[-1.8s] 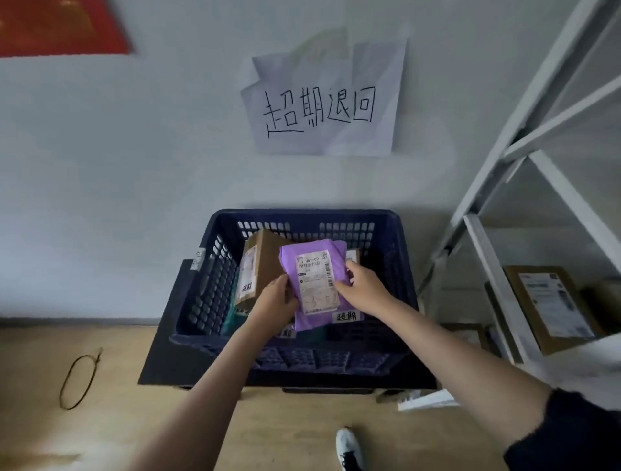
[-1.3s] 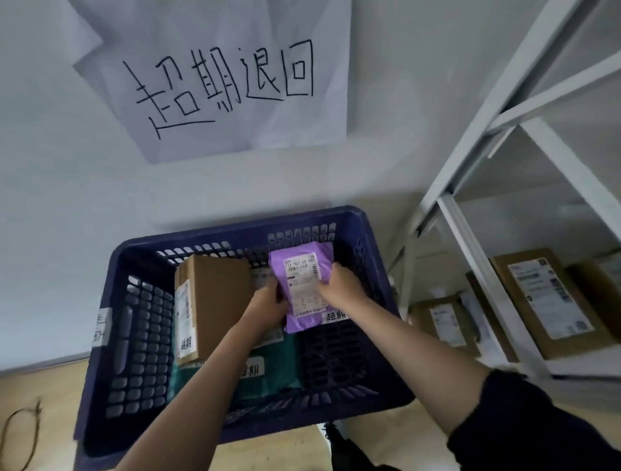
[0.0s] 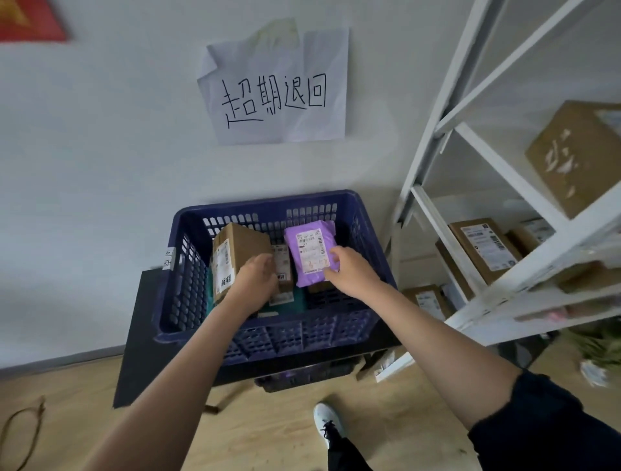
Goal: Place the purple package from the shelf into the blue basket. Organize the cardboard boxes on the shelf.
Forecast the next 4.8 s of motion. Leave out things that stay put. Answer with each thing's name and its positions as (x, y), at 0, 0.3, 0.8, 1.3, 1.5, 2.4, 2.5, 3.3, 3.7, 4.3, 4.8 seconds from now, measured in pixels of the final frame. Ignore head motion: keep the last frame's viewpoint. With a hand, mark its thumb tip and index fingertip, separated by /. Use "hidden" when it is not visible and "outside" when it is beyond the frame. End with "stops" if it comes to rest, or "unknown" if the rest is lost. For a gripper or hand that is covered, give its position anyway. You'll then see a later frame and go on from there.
left hand: (273, 275)/(270, 255) (277, 264)/(275, 238) (424, 319)/(422, 289) outside outside outside outside outside outside outside outside
right hand: (325, 269)/(332, 250) (340, 256)/(345, 238) (487, 305)/(488, 282) outside outside outside outside outside outside outside outside

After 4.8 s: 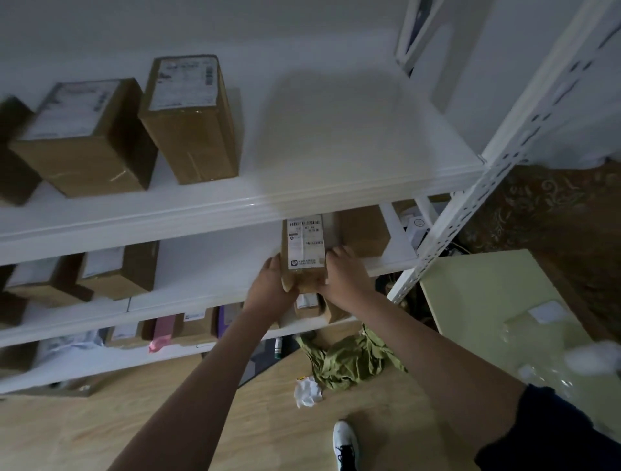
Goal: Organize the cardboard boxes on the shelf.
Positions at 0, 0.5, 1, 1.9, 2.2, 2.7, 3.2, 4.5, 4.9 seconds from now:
small cardboard box with printed label: (304, 252) (285, 270) (282, 265) (230, 258) (224, 254) stops
small cardboard box with handwritten label: (363, 230) (363, 230) (363, 230) (363, 230) (363, 230) (363, 230) (363, 230) (340, 248) (323, 254)
left hand: (296, 285)/(289, 260) (281, 320)/(267, 286) (279, 305)/(265, 272) (213, 279)/(195, 252) (235, 284)/(232, 257) (310, 293)/(306, 269) (340, 267)/(330, 245) (333, 290)/(316, 257) (322, 293)/(304, 266)
right hand: (312, 284)/(322, 261) (297, 320)/(304, 280) (292, 304)/(298, 273) (246, 271)/(251, 244) (296, 272)/(304, 242) (384, 287)/(390, 260) (386, 261)/(399, 239) (358, 275)/(361, 247) (338, 286)/(349, 245)

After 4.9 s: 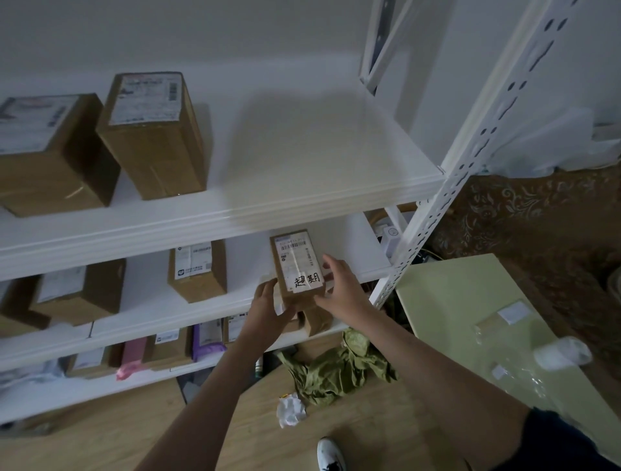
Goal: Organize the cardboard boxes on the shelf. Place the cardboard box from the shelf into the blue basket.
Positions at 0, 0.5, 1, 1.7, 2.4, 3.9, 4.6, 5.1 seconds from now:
small cardboard box with handwritten label: (297, 266) (297, 262) (301, 291) (140, 379) outside outside outside outside
left hand: (298, 305)/(280, 278) (304, 299)/(283, 259) (303, 339)/(289, 288) (151, 450)/(101, 385) outside unknown
right hand: (314, 298)/(324, 255) (300, 294)/(302, 261) (305, 334)/(314, 284) (171, 427)/(168, 361) outside outside outside outside

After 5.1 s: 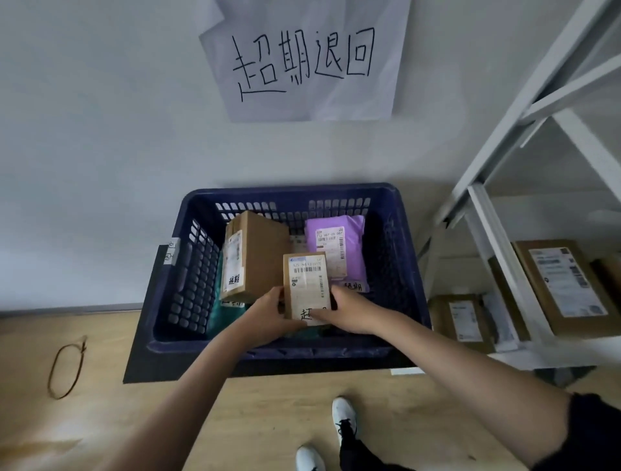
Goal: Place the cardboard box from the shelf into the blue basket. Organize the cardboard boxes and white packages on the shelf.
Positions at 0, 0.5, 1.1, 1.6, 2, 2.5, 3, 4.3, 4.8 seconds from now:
small cardboard box with handwritten label: (307, 288) (309, 302) (311, 307) (320, 306) (320, 306) (320, 306) (320, 306) hidden hidden
left hand: (308, 327)/(291, 292) (297, 320)/(300, 303) (298, 316)/(291, 315) (298, 304)/(292, 298) (301, 316)/(299, 290) (309, 335)/(304, 305) (413, 412)/(397, 358) (518, 413)/(499, 382) (475, 372)/(468, 351)
right hand: (311, 314)/(309, 290) (325, 290)/(331, 309) (324, 303)/(332, 312) (331, 303)/(336, 305) (342, 309)/(343, 299) (365, 339)/(366, 309) (531, 434)/(521, 391) (533, 383)/(531, 358) (495, 367)/(498, 344)

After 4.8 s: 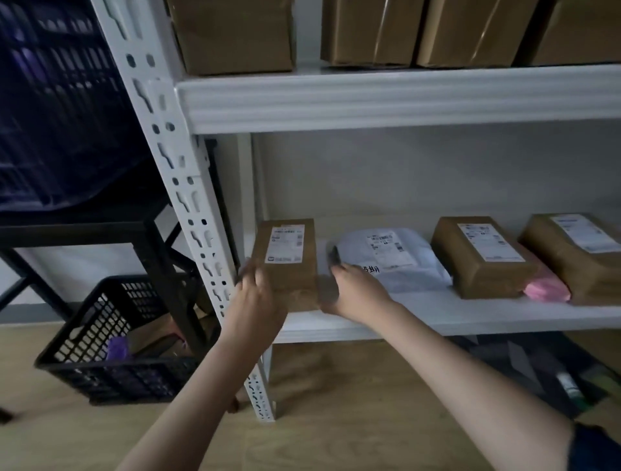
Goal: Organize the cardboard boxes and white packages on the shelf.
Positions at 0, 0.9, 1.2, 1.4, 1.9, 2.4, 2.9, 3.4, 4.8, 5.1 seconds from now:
cardboard box with yellow-cornered label: (286, 262) (296, 261) (301, 257) (304, 247) (310, 242) (309, 251) (298, 266) (303, 264) (300, 270) (300, 270)
left hand: (276, 302)/(260, 260) (291, 298)/(268, 268) (299, 310)/(275, 270) (300, 308)/(271, 266) (301, 311)/(267, 264) (301, 310)/(273, 265) (289, 298)/(273, 270) (330, 289)/(326, 259) (368, 289)/(346, 265) (384, 302)/(360, 285)
right hand: (318, 304)/(332, 274) (315, 301)/(323, 276) (326, 303)/(335, 263) (332, 298)/(345, 253) (338, 300)/(355, 252) (330, 302)/(345, 258) (315, 297)/(327, 267) (353, 293)/(351, 265) (406, 297)/(414, 279) (419, 304)/(430, 284)

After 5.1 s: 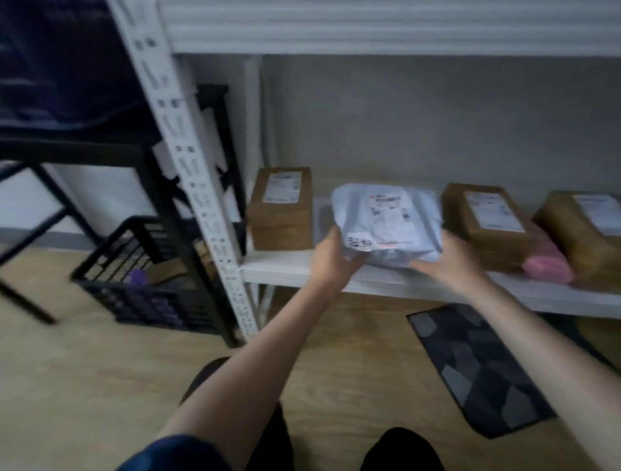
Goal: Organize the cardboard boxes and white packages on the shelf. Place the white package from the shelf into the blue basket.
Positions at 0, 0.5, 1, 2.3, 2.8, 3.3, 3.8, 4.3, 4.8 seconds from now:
white plastic mailer: (387, 223) (403, 182) (409, 167) (355, 204) (172, 212) outside hidden hidden outside
left hand: (367, 254)/(347, 237) (366, 231)/(360, 201) (367, 225)/(360, 189) (317, 263)/(305, 222) (160, 294)/(121, 262) outside outside unknown
right hand: (404, 262)/(420, 245) (424, 238)/(454, 207) (431, 227)/(467, 191) (386, 264)/(411, 224) (229, 277)/(252, 217) outside outside unknown

